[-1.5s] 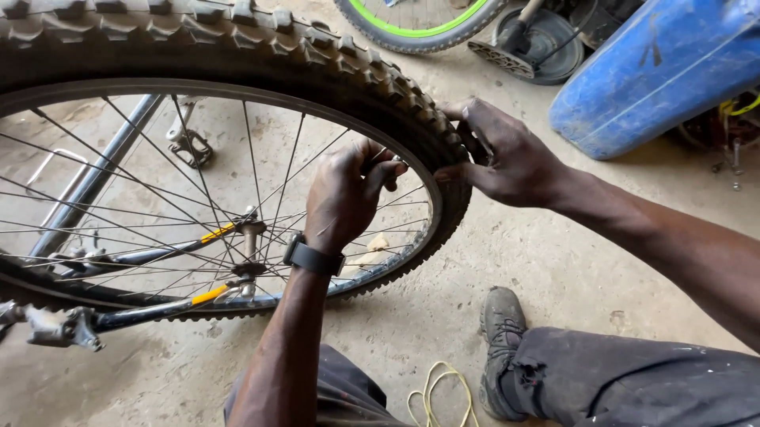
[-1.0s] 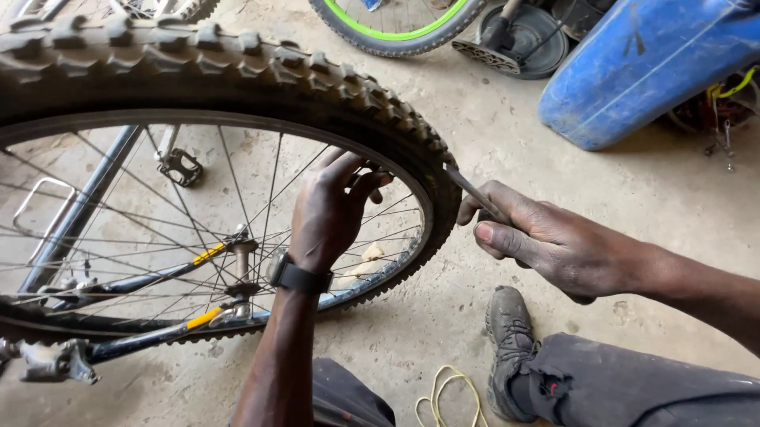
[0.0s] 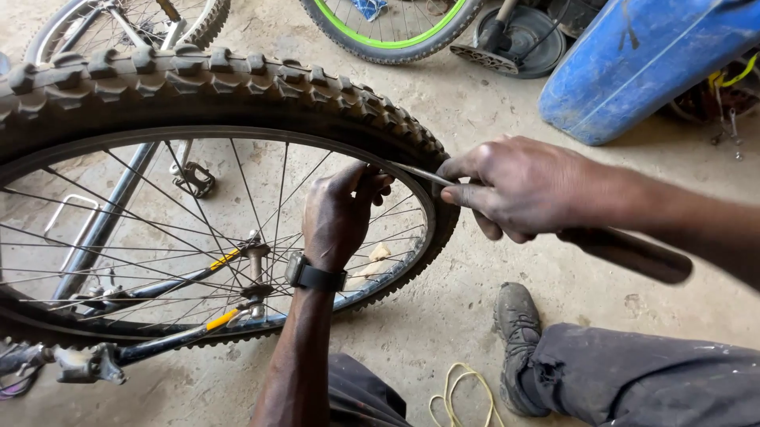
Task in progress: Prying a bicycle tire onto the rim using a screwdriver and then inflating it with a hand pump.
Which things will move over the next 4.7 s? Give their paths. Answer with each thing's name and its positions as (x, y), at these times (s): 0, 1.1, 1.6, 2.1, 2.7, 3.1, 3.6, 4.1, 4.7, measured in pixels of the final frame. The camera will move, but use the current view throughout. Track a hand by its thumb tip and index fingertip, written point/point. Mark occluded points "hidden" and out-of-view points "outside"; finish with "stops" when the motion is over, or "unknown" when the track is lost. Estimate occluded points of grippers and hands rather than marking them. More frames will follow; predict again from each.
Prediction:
flathead screwdriver with dark handle: (546, 221) (391, 229) (382, 318) (461, 122) (449, 135) (446, 132) (447, 119) stops
bicycle wheel with knobby black tire and silver rim: (220, 208) (231, 214) (231, 210) (232, 206) (232, 198) (232, 201) (217, 202) (194, 206) (188, 203)
left hand: (384, 179)/(387, 172) (384, 181)/(383, 177) (385, 183)/(383, 180) (386, 177)/(388, 179) (382, 172)/(387, 171) (381, 176)/(382, 162) (386, 175)/(378, 164) (381, 172)/(372, 164) (378, 167)/(371, 164)
right hand: (450, 196)/(446, 182) (374, 199)/(362, 219) (369, 276)/(358, 287) (419, 144)/(418, 105) (420, 174)/(406, 133) (417, 172)/(406, 148) (410, 168)/(396, 146) (405, 167)/(394, 143) (404, 166)/(395, 141)

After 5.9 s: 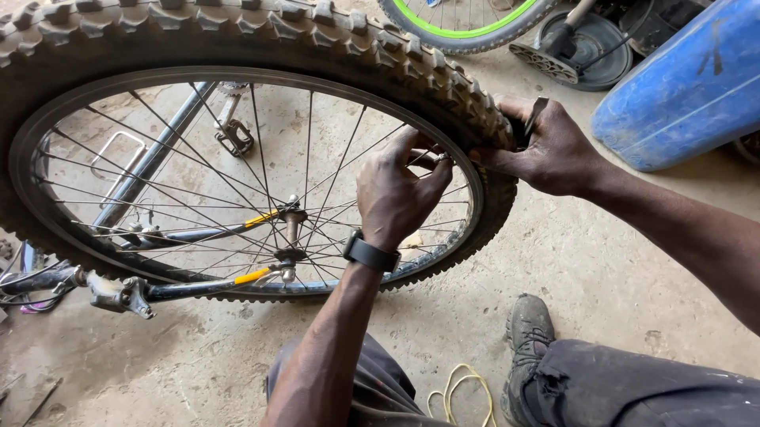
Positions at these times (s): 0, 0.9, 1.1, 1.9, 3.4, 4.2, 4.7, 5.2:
flathead screwdriver with dark handle: (528, 128) (533, 130) (539, 135) (535, 136) (542, 128) (521, 154) (517, 150) (517, 146)
bicycle wheel with knobby black tire and silver rim: (255, 154) (262, 164) (277, 180) (281, 192) (286, 198) (244, 167) stops
left hand: (442, 163)/(435, 147) (452, 156)/(440, 152) (461, 162)/(451, 155) (456, 171)/(451, 159) (450, 169)/(443, 160) (452, 176)/(444, 163) stops
right hand: (473, 161)/(478, 143) (483, 165)/(483, 145) (482, 161)/(485, 147) (480, 159)/(486, 153) (490, 167)/(478, 128) (476, 168)/(477, 153) stops

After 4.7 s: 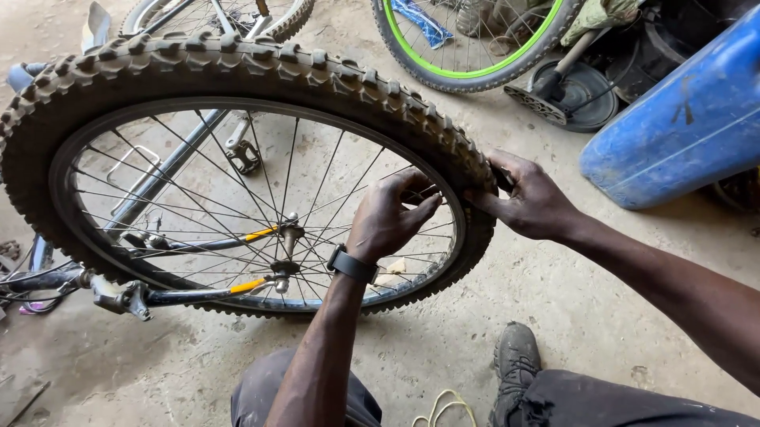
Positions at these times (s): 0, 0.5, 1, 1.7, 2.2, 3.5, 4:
flathead screwdriver with dark handle: (501, 179) (501, 176) (503, 179) (520, 174) (498, 161) (513, 199) (493, 311)
right hand: (464, 194)/(464, 180) (463, 195)/(467, 182) (462, 190)/(469, 180) (474, 192)/(467, 172) (460, 183)/(452, 150) (495, 171)/(489, 191) (496, 178)/(479, 148)

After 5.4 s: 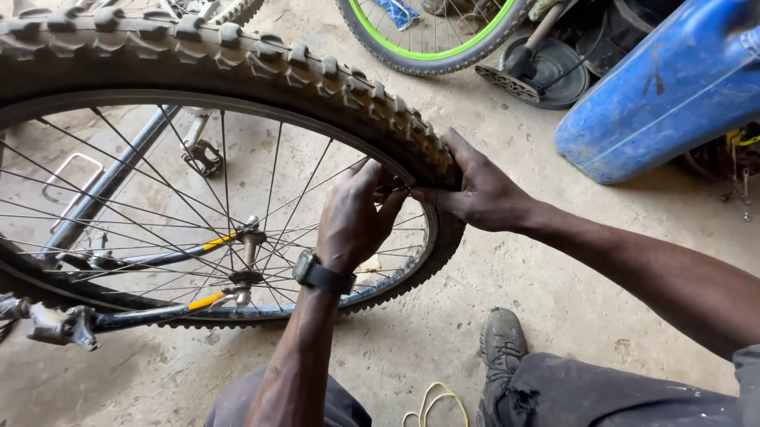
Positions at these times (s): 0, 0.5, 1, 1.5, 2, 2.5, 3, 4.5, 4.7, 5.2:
bicycle wheel with knobby black tire and silver rim: (220, 178) (214, 184) (200, 182) (204, 179) (200, 183) (212, 177) (206, 180) (190, 173) stops
right hand: (415, 198)/(415, 147) (410, 199)/(407, 146) (407, 202)/(402, 144) (407, 199)/(405, 145) (406, 202)/(403, 144) (415, 201)/(406, 140) (419, 198)/(402, 138) (426, 183)/(423, 171) stops

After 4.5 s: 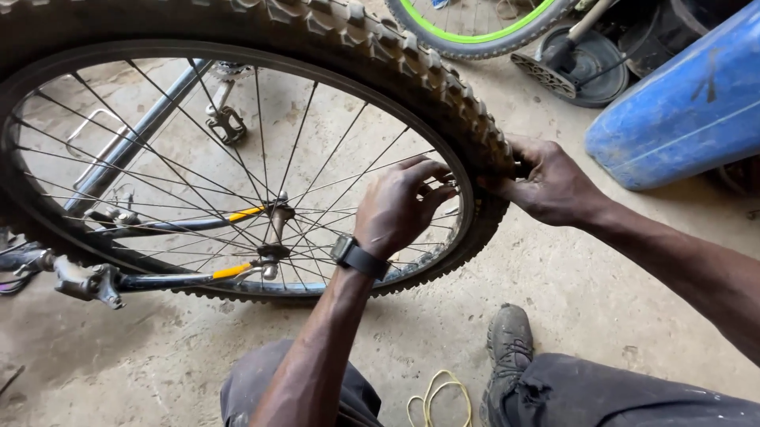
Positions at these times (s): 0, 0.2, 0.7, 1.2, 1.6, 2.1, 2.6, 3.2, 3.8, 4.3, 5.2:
bicycle wheel with knobby black tire and silver rim: (243, 148) (248, 152) (247, 151) (248, 153) (247, 151) (253, 164) (291, 191) (290, 186) (274, 169) (283, 164) (288, 175)
left hand: (449, 193)/(447, 177) (450, 194)/(447, 178) (455, 190)/(446, 174) (454, 192)/(446, 178) (452, 194)/(446, 178) (458, 194)/(452, 180) (469, 197)/(460, 180) (471, 199)/(458, 187) (463, 191)/(460, 182) stops
right hand: (484, 182)/(482, 169) (482, 180)/(481, 168) (481, 180)/(484, 170) (486, 178)/(483, 164) (487, 178)/(482, 162) (490, 185)/(483, 160) (492, 189)/(482, 166) (492, 189)/(485, 165) (490, 195)/(493, 168) (484, 204)/(491, 180) (489, 194)/(490, 171)

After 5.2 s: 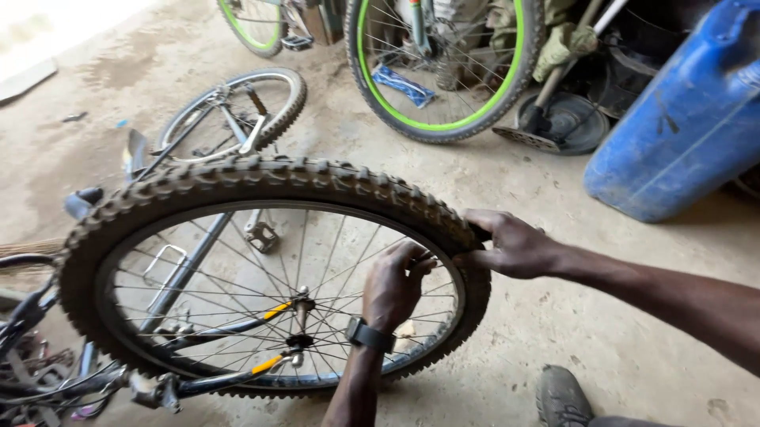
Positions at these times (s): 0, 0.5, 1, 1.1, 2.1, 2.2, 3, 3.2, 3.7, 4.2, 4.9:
bicycle wheel with knobby black tire and silver rim: (275, 279) (287, 283) (289, 280) (287, 282) (297, 280) (297, 279) (295, 284) (255, 265) (360, 286) stops
left hand: (434, 259)/(426, 259) (433, 261)/(426, 265) (433, 262)/(428, 255) (432, 263)/(427, 255) (438, 259)/(432, 254) (439, 259)/(433, 255) (443, 267)/(427, 262) (425, 261)/(419, 259) (506, 340)/(490, 302) (577, 385)/(578, 367) (559, 361)/(558, 355)
right hand: (452, 258)/(449, 239) (453, 265)/(445, 238) (456, 263)/(455, 244) (456, 263)/(456, 244) (449, 272)/(450, 214) (453, 271)/(458, 209) (449, 272)/(460, 206) (447, 268)/(461, 210) outside/(632, 426) outside/(608, 426) outside

